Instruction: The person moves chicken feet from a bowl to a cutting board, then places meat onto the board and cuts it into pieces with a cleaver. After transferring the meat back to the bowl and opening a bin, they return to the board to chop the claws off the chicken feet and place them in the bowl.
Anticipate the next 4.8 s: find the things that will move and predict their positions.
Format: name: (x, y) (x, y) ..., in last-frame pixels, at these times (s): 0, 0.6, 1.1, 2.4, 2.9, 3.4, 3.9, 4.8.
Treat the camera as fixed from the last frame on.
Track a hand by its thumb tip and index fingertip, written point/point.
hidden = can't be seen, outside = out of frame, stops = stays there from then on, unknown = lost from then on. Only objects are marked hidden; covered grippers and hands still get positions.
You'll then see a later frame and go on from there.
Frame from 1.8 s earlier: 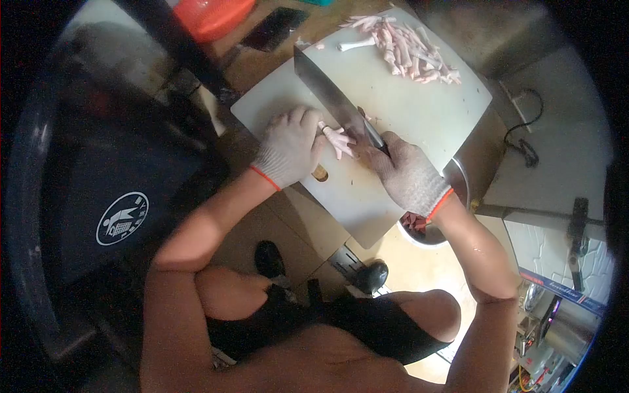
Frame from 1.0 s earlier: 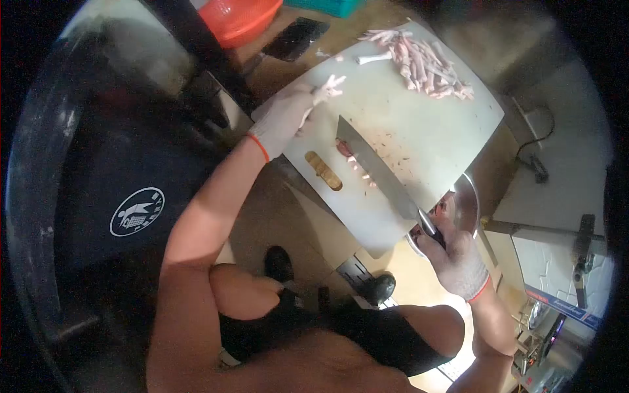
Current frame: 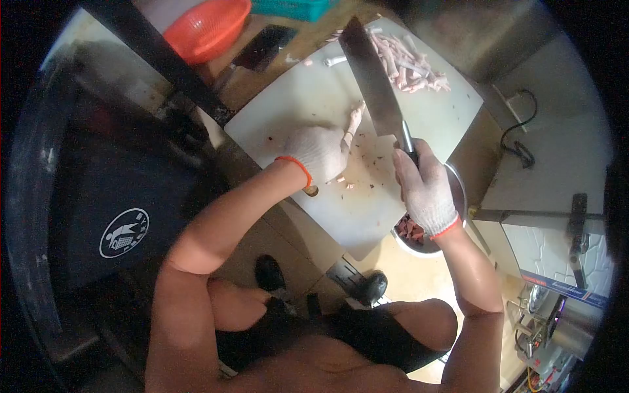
steel cleaver: (371, 81) (362, 60) (361, 113) (378, 144) (331, 91) (372, 129) (444, 113) (514, 164)
raw chicken foot: (353, 123) (353, 119) (349, 131) (321, 118) (349, 128) (346, 131) (369, 119) (459, 161)
left hand: (343, 143)/(333, 146) (346, 153)/(336, 150) (343, 153)/(328, 146) (313, 136)/(303, 129) (334, 143)/(323, 136) (335, 135)/(332, 123) (306, 131)/(319, 122) (456, 170)/(456, 147)
right hand: (399, 155)/(401, 155) (382, 127)/(390, 125) (392, 177)/(403, 186) (409, 210)/(410, 208) (374, 142)/(381, 143) (402, 201)/(401, 206) (459, 193)/(448, 196) (506, 216)/(495, 220)

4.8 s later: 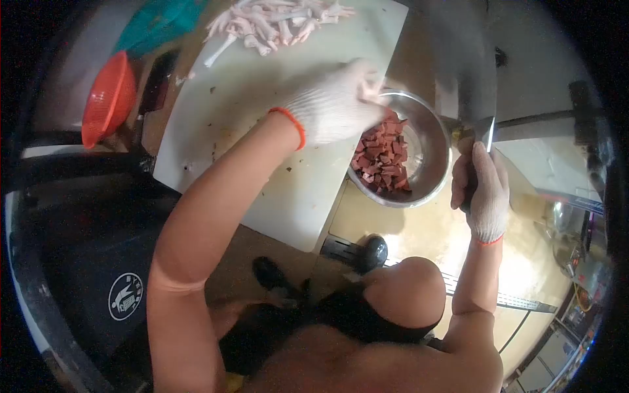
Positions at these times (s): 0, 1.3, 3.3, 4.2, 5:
steel cleaver: (464, 64) (264, 78) (260, 83) stops
black lidded trash bin: (103, 270) (96, 297) hidden (103, 325) (148, 340)
right hand: (476, 143)/(462, 152) (323, 108)/(332, 91) unknown

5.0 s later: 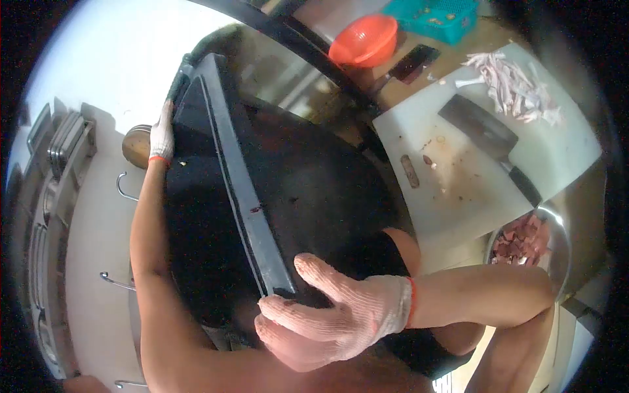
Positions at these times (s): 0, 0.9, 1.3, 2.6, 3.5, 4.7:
steel cleaver: (480, 128) (480, 128) (475, 124) (507, 102) (508, 102) (498, 180)
raw chicken foot: hidden hidden hidden (454, 155) (446, 146) (437, 127)
black lidded trash bin: (270, 192) (261, 126) (278, 143) stops
left hand: (169, 103)/(171, 105) (211, 110)/(198, 98) (314, 114)/(309, 85) (434, 152)/(440, 147) (426, 157)/(429, 151) (424, 129)/(424, 127)
right hand: (284, 332)/(272, 322) (270, 112)/(249, 89) (483, 160)/(485, 136) (484, 155)/(493, 143) (478, 148)/(484, 152) (469, 226)/(475, 224)

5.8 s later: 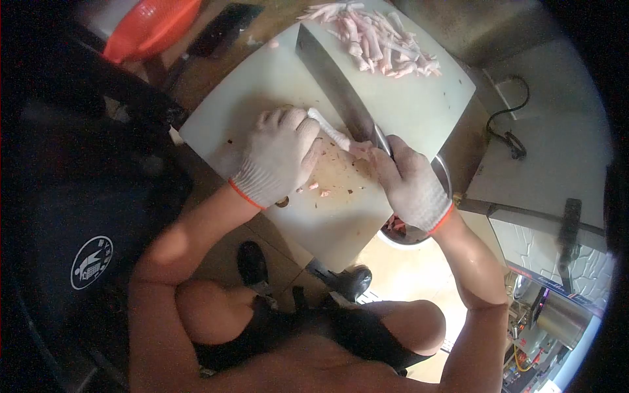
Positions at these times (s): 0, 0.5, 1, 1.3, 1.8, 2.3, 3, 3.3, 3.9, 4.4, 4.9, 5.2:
steel cleaver: (334, 83) (392, 97) (354, 76) (344, 64) (470, 30) (357, 128) (341, 90) (482, 12) (350, 112) (333, 82) (509, 130) (511, 180)
raw chicken foot: (336, 136) (326, 117) (335, 119) (339, 122) (338, 119) (335, 128) (321, 122) (345, 122) (336, 137) (336, 130) (374, 128) (377, 131)
left hand: (312, 145)/(311, 128) (303, 139)/(302, 126) (326, 158)/(316, 140) (328, 165)/(319, 142) (329, 160)/(315, 149) (323, 159)/(311, 144) (302, 144)/(291, 134) (316, 140)/(305, 129) (322, 138)/(315, 126) (324, 136)/(317, 125) (372, 134)/(370, 113) (375, 135)/(379, 121)
right hand: (383, 148)/(383, 151) (417, 165)/(414, 173) (384, 166)/(383, 158) (380, 157)/(379, 150) (425, 116)/(411, 117) (385, 214)/(395, 209) (373, 160)/(375, 173) (442, 117)/(417, 116) (377, 181)/(386, 196) (363, 159)/(376, 166) (494, 208)/(478, 213) (498, 229)/(481, 233)

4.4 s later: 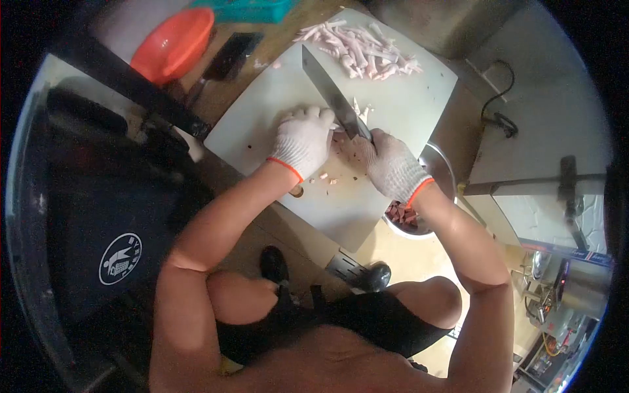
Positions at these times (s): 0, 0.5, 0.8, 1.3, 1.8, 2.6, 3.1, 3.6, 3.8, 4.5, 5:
steel cleaver: (328, 86) (470, 94) (491, 141) (514, 148) (499, 146) (453, 114) (344, 93) (329, 90) (343, 68) (338, 88) (353, 71)
raw chicken foot: (337, 126) (368, 120) (371, 123) (404, 161) (438, 165) hidden hidden hidden hidden hidden hidden
raw chicken foot: hidden hidden hidden hidden hidden (356, 117) (337, 138) (332, 137) (331, 138) (317, 131) (339, 146)
left hand: (327, 131)/(321, 123) (366, 125)/(362, 109) (369, 126)/(371, 115) (435, 141)/(440, 129) (427, 162)/(428, 151) (337, 117)/(336, 109) (317, 146)/(313, 142) (307, 142)/(308, 136) (305, 143)/(307, 137) (305, 150)/(299, 139) (334, 174)/(332, 137)
right hand: (359, 140)/(372, 149) (475, 161)/(464, 169) (490, 187)/(477, 194) (504, 194)/(492, 194) (489, 191)/(479, 196) (459, 178)/(451, 180) (389, 139)/(396, 142) (376, 134)/(384, 140) (385, 126)/(390, 137) (376, 138)/(383, 149) (382, 142)/(384, 147)

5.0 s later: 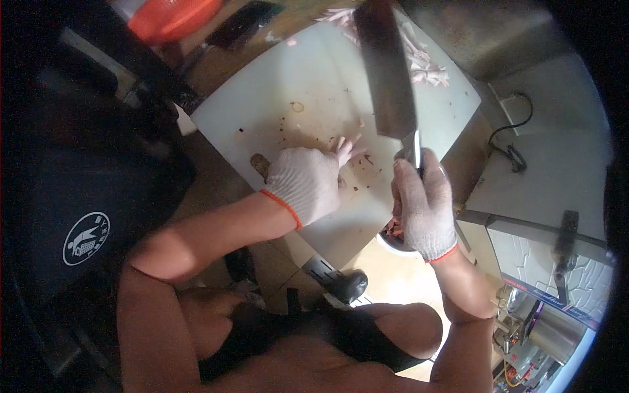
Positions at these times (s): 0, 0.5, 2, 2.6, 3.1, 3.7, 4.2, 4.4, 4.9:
steel cleaver: (385, 69) (369, 63) (336, 62) (321, 73) (365, 158) (323, 76) (345, 29) (319, 50) (350, 130)
raw chicken foot: (345, 151) (341, 136) (333, 132) (323, 124) (326, 136) (315, 109) (309, 105) (308, 102) (293, 95)
left hand: (332, 183)/(339, 139) (337, 164)/(322, 161) (317, 132)/(319, 113) (314, 132)/(315, 114) (310, 141)/(314, 122) (318, 156)/(325, 137) (318, 153)/(321, 136) (313, 153)/(317, 134) (322, 144)/(309, 125)
right hand: (401, 163)/(400, 168) (385, 146)/(387, 156) (361, 140)/(365, 148) (348, 132)/(357, 146) (395, 239)/(400, 232) (342, 136)/(358, 148) (362, 103)/(366, 123) (341, 101)/(348, 117) (380, 216)/(383, 218)

